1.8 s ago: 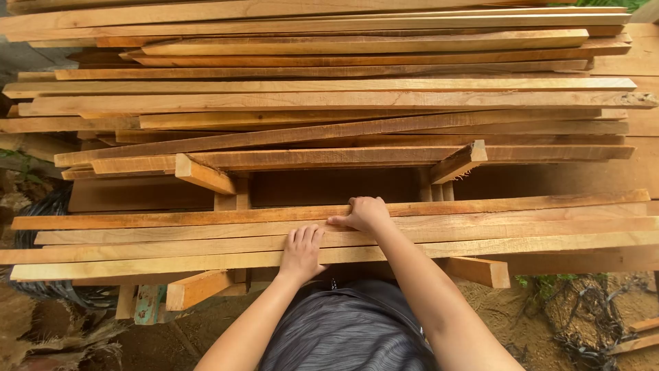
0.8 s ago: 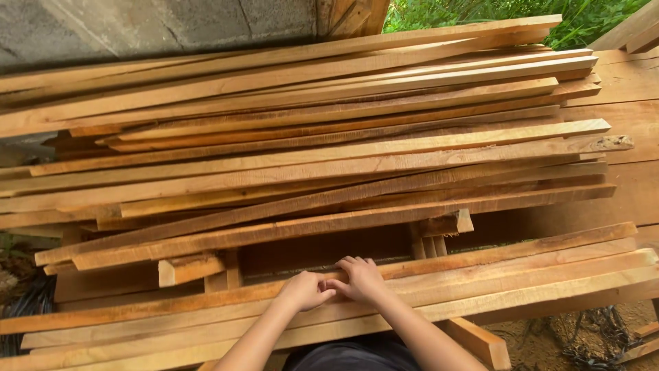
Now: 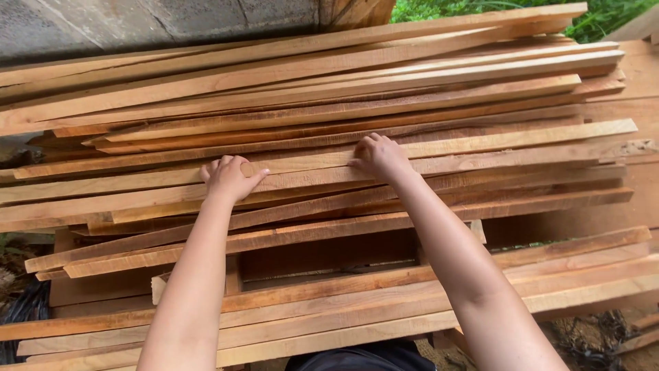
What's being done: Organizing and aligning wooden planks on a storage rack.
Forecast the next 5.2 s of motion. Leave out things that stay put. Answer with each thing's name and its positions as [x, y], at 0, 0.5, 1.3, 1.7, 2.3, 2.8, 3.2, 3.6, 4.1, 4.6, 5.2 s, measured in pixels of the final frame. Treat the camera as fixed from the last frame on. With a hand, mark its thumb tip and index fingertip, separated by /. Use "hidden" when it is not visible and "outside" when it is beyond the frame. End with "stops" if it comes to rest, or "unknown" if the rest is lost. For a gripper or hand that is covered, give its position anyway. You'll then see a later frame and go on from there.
pale wooden plank: [319, 162] [318, 163] [336, 308] [334, 314] [337, 322] [337, 324] [336, 320] stops
left hand: [266, 172]/[248, 166] [258, 177]/[244, 166] [288, 323]/[285, 309] [296, 332]/[288, 312] [333, 349]/[309, 300] [346, 361]/[318, 302] [341, 358]/[318, 300] [335, 356]/[319, 300] [335, 359]/[319, 302] [337, 356]/[319, 299] [339, 355]/[323, 316]
right hand: [351, 164]/[359, 153] [369, 169]/[373, 154] [376, 318]/[380, 299] [375, 316]/[381, 300] [356, 327]/[363, 307] [341, 337]/[346, 313] [342, 330]/[351, 307] [343, 335]/[353, 318] [346, 337]/[346, 317] stops

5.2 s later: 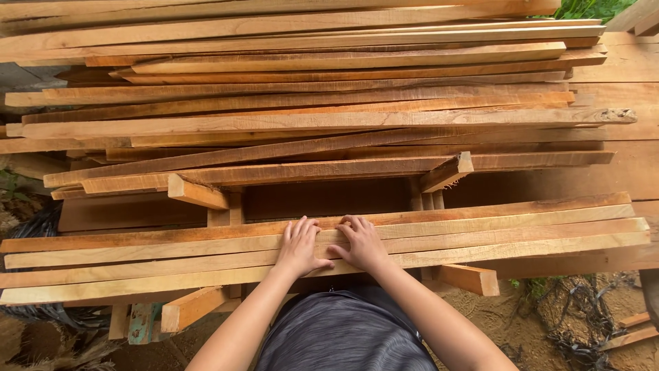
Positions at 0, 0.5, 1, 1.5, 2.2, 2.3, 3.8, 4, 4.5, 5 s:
wooden plank with knotted end: [327, 121] [327, 121] [327, 121] [327, 121] [327, 121] [327, 121] [333, 185] [331, 223] [335, 224] [338, 223]
left hand: [330, 265]/[318, 232] [332, 268]/[315, 219] [330, 264]/[314, 217] [332, 264]/[314, 216] [333, 262]/[317, 217] [332, 259]/[317, 217] [282, 199]/[276, 174] [289, 241]/[284, 218] [299, 240]/[288, 223] [299, 243]/[290, 221]
right hand: [333, 248]/[338, 229] [330, 243]/[339, 232] [325, 246]/[330, 228] [326, 241]/[331, 227] [326, 241]/[332, 227] [326, 241]/[332, 227] [363, 196]/[370, 172] [364, 232]/[369, 211] [359, 227]/[363, 215] [353, 229]/[360, 215]

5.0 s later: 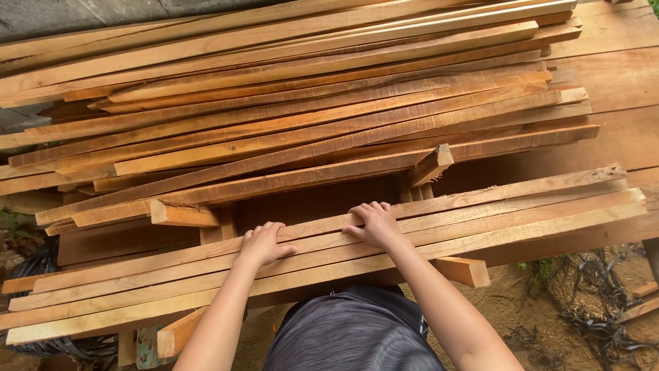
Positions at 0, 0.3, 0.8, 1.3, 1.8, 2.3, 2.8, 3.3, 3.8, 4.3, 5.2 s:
pale wooden plank: [324, 242] [324, 242] [324, 242] [324, 242] [324, 236] [325, 230] [321, 229] [317, 246] [317, 246] [317, 246] [322, 241]
wooden plank with knotted end: [329, 225] [330, 225] [327, 240] [329, 255] [326, 251] [332, 243] [332, 241] [332, 219] [332, 219] [332, 219] [328, 225]
pale yellow wooden plank: [329, 270] [329, 270] [329, 270] [329, 270] [326, 274] [328, 263] [327, 257] [328, 229] [328, 227] [326, 227] [319, 211]
left hand: [293, 248]/[283, 227] [308, 263]/[281, 226] [287, 262]/[277, 242] [302, 291]/[292, 236] [294, 293]/[292, 242] [293, 280]/[290, 234] [287, 263]/[301, 233] [296, 262]/[290, 226] [302, 244]/[293, 237] [300, 228]/[288, 232] [312, 247]/[296, 225]
right hand: [344, 229]/[351, 214] [342, 230]/[349, 212] [349, 253]/[355, 230] [357, 289]/[350, 235] [367, 278]/[346, 232] [363, 268]/[348, 224] [359, 250]/[341, 229] [347, 241]/[345, 227] [349, 235]/[355, 221] [349, 236]/[351, 224] [337, 239]/[348, 213]

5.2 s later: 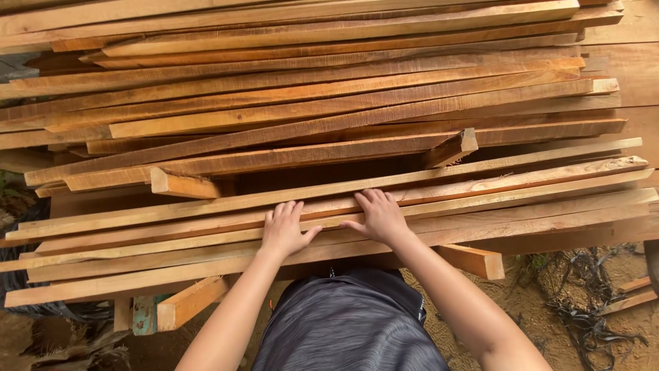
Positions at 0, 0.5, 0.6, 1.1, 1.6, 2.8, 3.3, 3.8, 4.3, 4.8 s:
pale wooden plank: [327, 223] [330, 238] [331, 239] [330, 226] stops
wooden plank with knotted end: [335, 206] [332, 225] [333, 226] [330, 207] [330, 251] [331, 248] [330, 246] [329, 251] stops
pinkish wooden plank: hidden [327, 230] [328, 233] [325, 222] [323, 211] stops
left hand: [317, 228]/[301, 204] [315, 253]/[307, 222] [307, 250]/[306, 225] [303, 224]/[306, 199] [312, 268]/[309, 248] [310, 265]/[307, 250] [311, 263]/[305, 247] [315, 267]/[313, 246] [321, 270]/[310, 250] [328, 269]/[315, 254]
right hand: [344, 222]/[357, 196] [350, 250]/[353, 216] [355, 246]/[357, 218] [357, 218]/[354, 198] [355, 263]/[353, 243] [351, 263]/[350, 245] [350, 259]/[350, 240] [344, 264]/[352, 244] [340, 266]/[350, 245] [348, 261]/[351, 247]

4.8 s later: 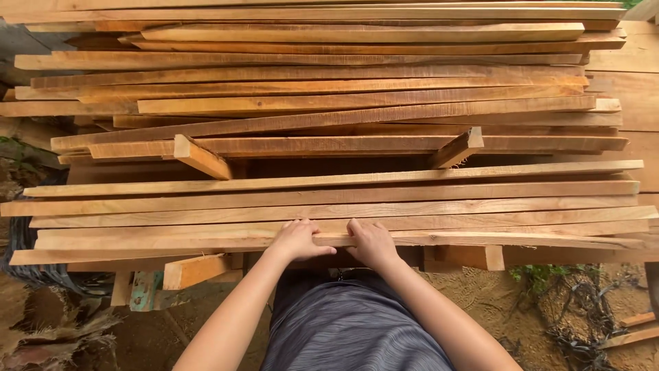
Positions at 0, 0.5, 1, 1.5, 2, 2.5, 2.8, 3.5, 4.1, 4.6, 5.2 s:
left hand: [330, 251]/[318, 237] [324, 244]/[316, 228] [327, 257]/[315, 240] [328, 251]/[318, 235] [321, 255]/[318, 233] [324, 253]/[324, 235] [324, 251]/[323, 236] [329, 253]/[326, 235] [313, 213]/[307, 193] [313, 212]/[305, 193] [297, 188]/[292, 177]
right hand: [350, 248]/[353, 234] [342, 247]/[344, 228] [340, 254]/[355, 242] [345, 253]/[347, 231] [347, 249]/[346, 230] [346, 251]/[346, 233] [345, 251]/[346, 232] [339, 246]/[344, 230] [360, 204]/[370, 186] [361, 202]/[369, 188] [364, 184]/[368, 174]

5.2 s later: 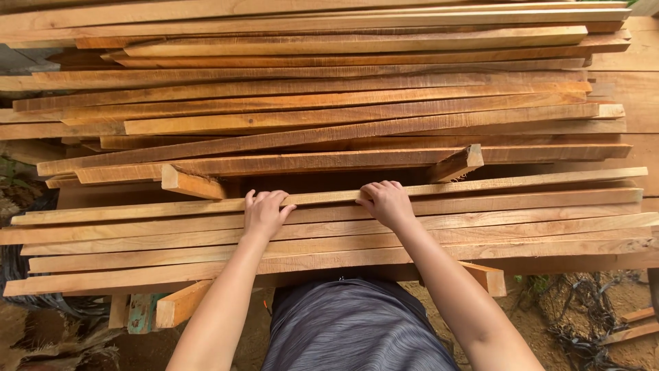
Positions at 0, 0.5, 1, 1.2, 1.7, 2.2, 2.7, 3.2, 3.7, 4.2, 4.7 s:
pale yellow wooden plank: [329, 197] [329, 228] [331, 238] [328, 233] [335, 238] [334, 246] [335, 247] [334, 245] [336, 245] [338, 245] [331, 244]
left hand: [292, 206]/[287, 195] [295, 244]/[289, 234] [294, 250]/[289, 239] [292, 245]/[287, 233] [320, 271]/[322, 253] [324, 271]/[309, 239] [324, 267]/[304, 240] [322, 268]/[308, 239] stops
right hand: [360, 201]/[363, 190] [365, 223]/[371, 215] [373, 240]/[372, 228] [371, 239]/[369, 226] [354, 248]/[360, 234] [353, 252]/[358, 235] [349, 255]/[356, 235] [349, 252]/[358, 241] [344, 254]/[347, 238] [343, 254]/[350, 237] [337, 252]/[342, 236]

